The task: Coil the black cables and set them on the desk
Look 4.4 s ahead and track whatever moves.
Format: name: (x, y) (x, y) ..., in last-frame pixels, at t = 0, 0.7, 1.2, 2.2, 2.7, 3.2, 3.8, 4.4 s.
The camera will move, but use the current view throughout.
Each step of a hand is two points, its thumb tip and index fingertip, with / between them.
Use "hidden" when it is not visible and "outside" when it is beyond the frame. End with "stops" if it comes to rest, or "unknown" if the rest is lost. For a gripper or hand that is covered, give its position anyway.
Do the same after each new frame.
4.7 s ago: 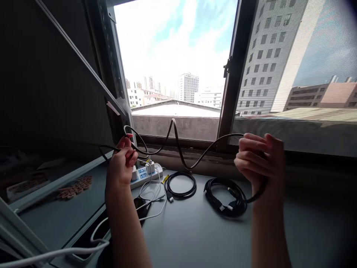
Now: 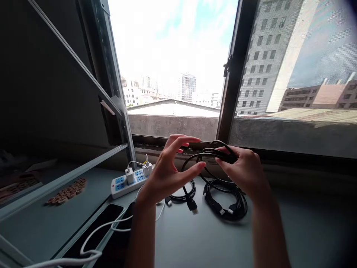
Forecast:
thick black cable: (211, 160) (195, 156) (209, 154) (216, 149) (203, 143) (202, 154) (204, 161) (203, 160)
left hand: (203, 163)/(201, 142) (187, 141)/(182, 161) (195, 147)/(196, 163) (208, 155)/(215, 160) (186, 143)/(188, 144) (184, 152)/(190, 150) (195, 147)/(197, 146) (202, 145)/(199, 142)
right hand: (217, 157)/(215, 153) (203, 148)/(205, 145) (214, 148)/(228, 171) (226, 150)/(235, 172) (211, 147)/(214, 147) (206, 148)/(208, 132) (208, 143)/(205, 139) (211, 141)/(212, 130)

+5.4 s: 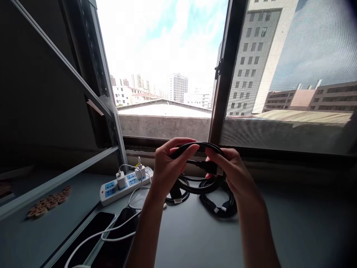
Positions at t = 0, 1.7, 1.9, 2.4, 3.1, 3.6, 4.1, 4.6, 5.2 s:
thick black cable: (200, 167) (231, 163) (240, 162) (224, 175) (216, 193) (216, 192) (217, 191) (218, 192) (214, 193)
left hand: (198, 146)/(196, 144) (211, 161)/(208, 164) (219, 159)/(216, 163) (216, 172)/(212, 168) (208, 187)/(205, 183) (209, 187)/(206, 183) (210, 185)/(208, 181) (223, 189)/(215, 184) (238, 217)/(231, 207)
right hand: (205, 151)/(207, 167) (241, 140)/(245, 135) (253, 143)/(261, 135) (232, 166)/(225, 156) (223, 187)/(217, 180) (226, 193)/(219, 182) (229, 188)/(221, 179) (226, 188)/(221, 181) (225, 190)/(220, 182)

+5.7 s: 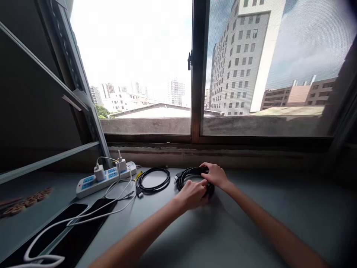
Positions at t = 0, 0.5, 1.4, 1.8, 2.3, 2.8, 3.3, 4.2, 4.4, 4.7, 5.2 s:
thick black cable: (194, 180) (194, 181) (197, 184) (198, 184) (198, 185) (198, 185) (198, 185) (197, 185) (198, 185) (199, 186) (196, 185)
left hand: (206, 195)/(204, 193) (211, 197)/(208, 190) (214, 199)/(208, 195) (214, 201)/(208, 194) (212, 184)/(207, 181) (177, 176)/(169, 173) (184, 171)/(176, 172) (210, 199)/(193, 171) (211, 204)/(194, 171) stops
right hand: (204, 173)/(200, 168) (205, 175)/(201, 170) (209, 172)/(208, 171) (210, 172)/(210, 173) (218, 167)/(216, 171) (216, 168)/(214, 174) (204, 170)/(208, 176) (203, 171)/(201, 170) (205, 175)/(204, 174) (206, 185)/(202, 169) (196, 182)/(192, 170)

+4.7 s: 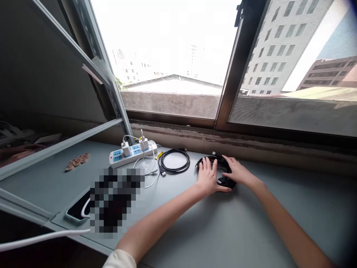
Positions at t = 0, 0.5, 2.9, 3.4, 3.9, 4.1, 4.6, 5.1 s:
white charging cable: (84, 211) (84, 211) (84, 211) (84, 211) (84, 211) (84, 211) (84, 211) (76, 212)
left hand: (233, 193)/(215, 160) (233, 190)/(216, 159) (194, 167)/(191, 164) (194, 172)/(192, 169) (195, 171)/(194, 168) (193, 169)/(191, 166) (197, 196)/(198, 193) (101, 215)/(77, 213)
right hand: (224, 172)/(222, 156) (215, 168)/(212, 156) (218, 169)/(214, 159) stops

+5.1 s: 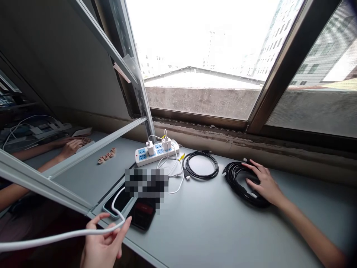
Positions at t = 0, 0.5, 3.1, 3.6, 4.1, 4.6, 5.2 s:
thinner black cable: (201, 165) (201, 165) (201, 165) (200, 166) (211, 158) (253, 135) (283, 166)
left hand: (137, 215)/(114, 208) (128, 182)/(134, 185) unknown
right hand: (248, 177)/(243, 165) (248, 177)/(244, 165) (243, 171)/(236, 163) (209, 180)/(203, 179) (211, 158)/(212, 162) (301, 123)/(271, 125) (316, 156)/(308, 175)

